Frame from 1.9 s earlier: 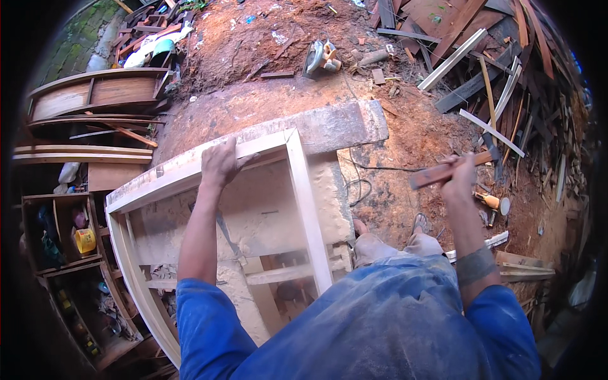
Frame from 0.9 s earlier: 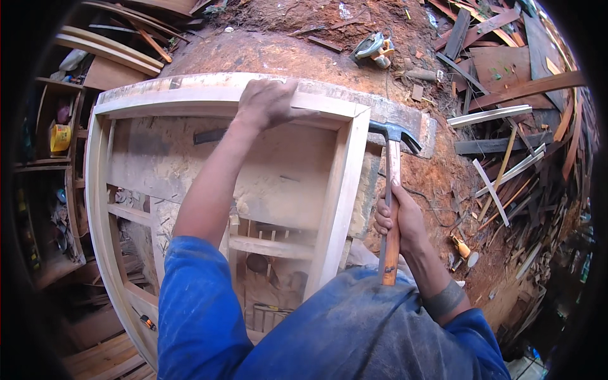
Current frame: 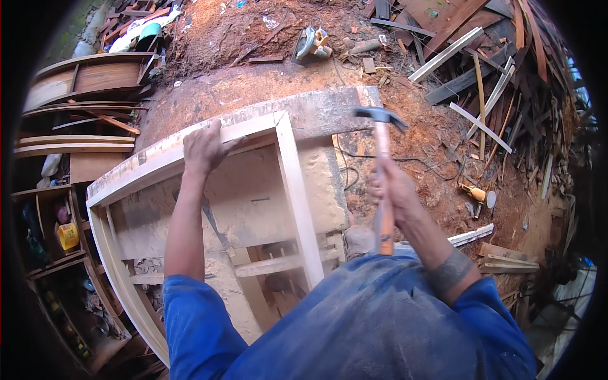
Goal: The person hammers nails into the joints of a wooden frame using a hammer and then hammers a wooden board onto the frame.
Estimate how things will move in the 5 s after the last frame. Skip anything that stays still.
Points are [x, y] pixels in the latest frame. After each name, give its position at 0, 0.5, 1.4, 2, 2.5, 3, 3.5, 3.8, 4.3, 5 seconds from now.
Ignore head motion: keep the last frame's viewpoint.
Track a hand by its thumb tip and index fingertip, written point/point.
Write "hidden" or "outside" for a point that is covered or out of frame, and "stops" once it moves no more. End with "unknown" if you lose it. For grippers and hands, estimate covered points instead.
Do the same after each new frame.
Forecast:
claw hammer with wooden handle: [384, 171] [431, 160] [447, 147] [357, 167] [369, 160] [379, 143] [365, 79] [309, 3] [309, 21] [320, 19]
pale wooden frame: [199, 228] [198, 228] [191, 233] [195, 232] [208, 258] [208, 258] [219, 250] [229, 264] [222, 257] [225, 270]
left hand: [244, 138]/[215, 134] [236, 139]/[210, 135] [233, 142]/[208, 138] [240, 140]/[214, 134] [274, 142]/[270, 156] [272, 141]/[269, 163] [291, 146]/[270, 157] [299, 162]/[274, 167] [297, 159]/[276, 164] [298, 164]/[277, 167]
right hand: [386, 158]/[380, 171] [424, 147]/[414, 158] [446, 127]/[433, 136] [366, 151]/[358, 163] [366, 155]/[370, 170] [377, 147]/[380, 153] [369, 75]/[372, 84] [299, 3]/[306, 13] [297, 15]/[303, 23] [313, 19]/[322, 28]

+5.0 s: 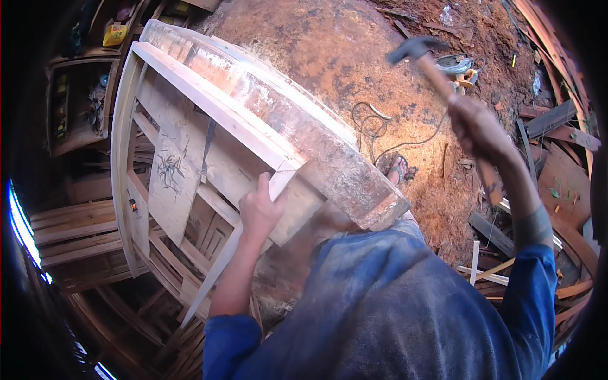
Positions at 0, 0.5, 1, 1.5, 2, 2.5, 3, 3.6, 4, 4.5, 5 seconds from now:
claw hammer with wooden handle: [454, 109] [478, 94] [463, 95] [409, 134] [385, 204] [379, 213] [356, 183] [381, 149] [400, 166] [413, 129] [434, 92]
left hand: [286, 188]/[271, 175] [287, 189]/[268, 175] [285, 189]/[268, 175] [286, 191]/[269, 176] [271, 174]/[268, 166] [284, 163]/[276, 161] [263, 167]/[256, 166] [265, 169]/[260, 167] [264, 170]/[258, 168] [265, 175]/[262, 172] [263, 174]/[260, 173]
right hand: [448, 102]/[445, 116] [463, 80]/[458, 97] [446, 84]/[439, 102] [408, 120]/[405, 139] [379, 212]/[387, 218] [374, 216]/[376, 223] [361, 161]/[367, 171] [380, 140]/[384, 156] [386, 162]/[405, 168] [401, 126]/[415, 137] [421, 91]/[425, 111]

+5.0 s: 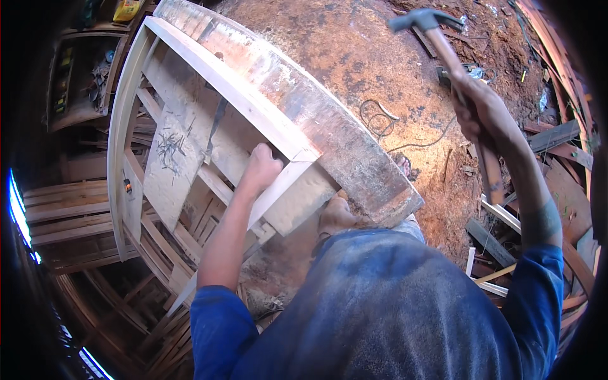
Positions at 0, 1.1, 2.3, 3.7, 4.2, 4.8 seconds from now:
claw hammer with wooden handle: [463, 90] [392, 240] [333, 246] [325, 259] [320, 264] [356, 308]
pale wooden frame: [188, 166] [188, 166] [188, 166] [188, 166] [192, 146] [192, 140]
left hand: [273, 159]/[269, 159] [290, 147]/[284, 145] [258, 157]/[259, 154] [322, 150]/[329, 145] [273, 78]/[263, 73] [270, 79]/[260, 82]
right hand: [451, 87]/[451, 107] [398, 232]/[390, 240] [336, 237]/[331, 240] [338, 255]/[332, 249] [337, 262]/[331, 258] [374, 301]/[362, 296]

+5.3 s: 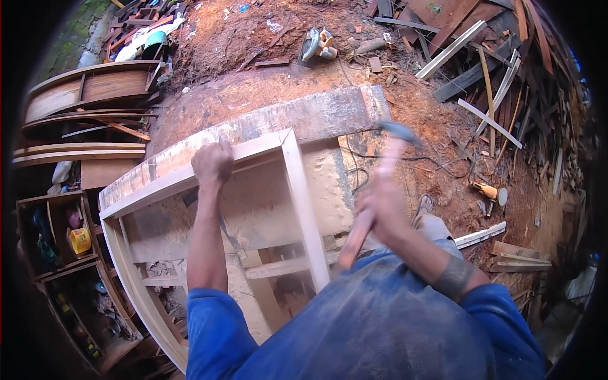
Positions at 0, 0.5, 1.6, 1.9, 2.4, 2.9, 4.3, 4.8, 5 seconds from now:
claw hammer with wooden handle: [378, 190] [324, 200] [241, 230] [203, 250] [212, 249] hidden hidden [209, 257] [209, 257]
pale wooden frame: [211, 242] [207, 246] [227, 299] stops
long pale wooden board: [451, 48] [451, 48] [451, 48] [451, 48] [451, 48] [451, 48] [441, 1] outside outside
left hand: [222, 136]/[219, 153] [220, 140]/[215, 157] [232, 227]/[234, 212] [199, 256]/[201, 261] [182, 231]/[171, 231] [383, 110]/[378, 97] [437, 41]/[426, 36] outside [303, 2]/[276, 2]
right hand: [396, 168]/[391, 173] [412, 155]/[402, 161] [286, 249]/[287, 243] [371, 174]/[368, 175] [457, 221]/[456, 225] [461, 140]/[463, 146] [432, 18]/[425, 18] outside outside

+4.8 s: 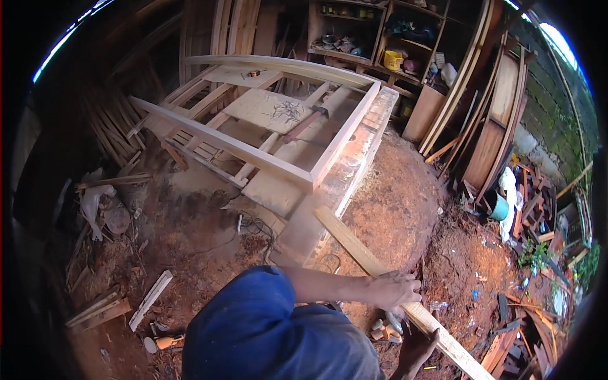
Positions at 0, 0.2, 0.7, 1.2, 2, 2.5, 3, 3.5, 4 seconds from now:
pale wooden frame: [271, 114] [271, 114] [271, 114] [271, 114] [299, 117] [310, 118] [307, 114] [313, 125] [299, 135]
long pale wooden board: [399, 290] [400, 247] [374, 180] [307, 121] [305, 117] [305, 117] [324, 124] [340, 114] [315, 125]
left hand: [397, 314]/[415, 295] [395, 260]/[407, 239] [384, 180]/[385, 164] [278, 130]/[276, 117] [328, 172]/[317, 166] [356, 187]/[346, 182] [357, 177]/[343, 178] [274, 167]/[267, 174] [207, 153]/[199, 161]
right hand: [435, 332]/[433, 315] [449, 303]/[446, 300] [467, 201]/[468, 185] [378, 122]/[373, 109] [371, 101]/[366, 96] [389, 111]/[382, 104] [382, 120]/[374, 111] [395, 118]/[388, 101] [393, 115]/[385, 107]

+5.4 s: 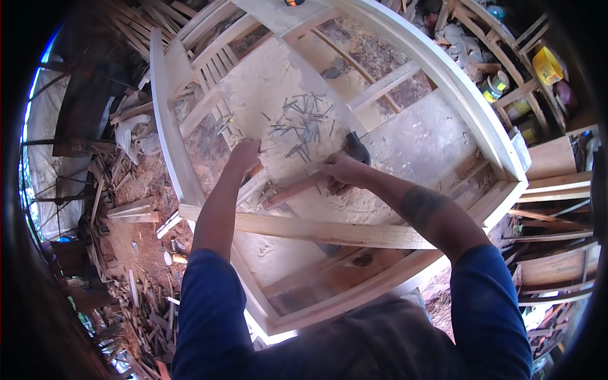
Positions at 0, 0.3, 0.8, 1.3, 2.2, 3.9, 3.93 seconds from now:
claw hammer with wooden handle: [318, 178] [344, 172] [517, 162] [504, 329] [518, 296] [514, 279] [531, 279]
long pale wooden board: [318, 231] [318, 231] [318, 231] [318, 231] [377, 254] [362, 243] [359, 244]
left hand: [253, 154]/[255, 149] [257, 152]/[261, 146] [308, 142]/[300, 133] [327, 118]/[321, 115] [474, 224]/[476, 217] [461, 189]/[464, 188] [458, 185]/[461, 185]
right hand: [317, 184]/[315, 174] [345, 164]/[348, 159] [524, 130]/[523, 118] [502, 329]/[538, 309] [505, 320]/[510, 315] [504, 304]/[509, 298] [521, 303]/[523, 296]

